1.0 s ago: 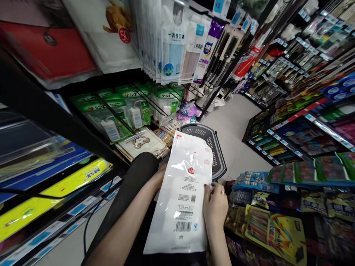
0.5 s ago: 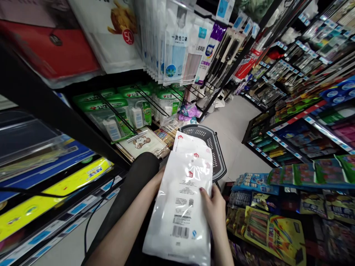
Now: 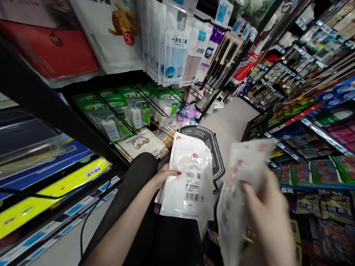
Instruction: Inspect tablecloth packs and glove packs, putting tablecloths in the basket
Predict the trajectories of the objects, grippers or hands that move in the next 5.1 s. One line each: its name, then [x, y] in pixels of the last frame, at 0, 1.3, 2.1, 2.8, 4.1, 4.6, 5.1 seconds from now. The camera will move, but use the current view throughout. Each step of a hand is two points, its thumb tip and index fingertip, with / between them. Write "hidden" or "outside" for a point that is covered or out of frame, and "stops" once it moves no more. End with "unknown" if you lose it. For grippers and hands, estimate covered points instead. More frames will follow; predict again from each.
white disposable glove pack: [240, 196] [263, 188] hidden hidden hidden hidden hidden
white disposable glove pack: [187, 181] hidden [186, 191] [188, 186] [191, 181] [193, 183] [257, 191]
right hand: [222, 178]/[226, 171] [264, 195]/[272, 192] [212, 172]/[208, 170] [210, 189]/[216, 199] [178, 175]/[178, 176] [202, 187]/[214, 181] [260, 200]/[268, 199]

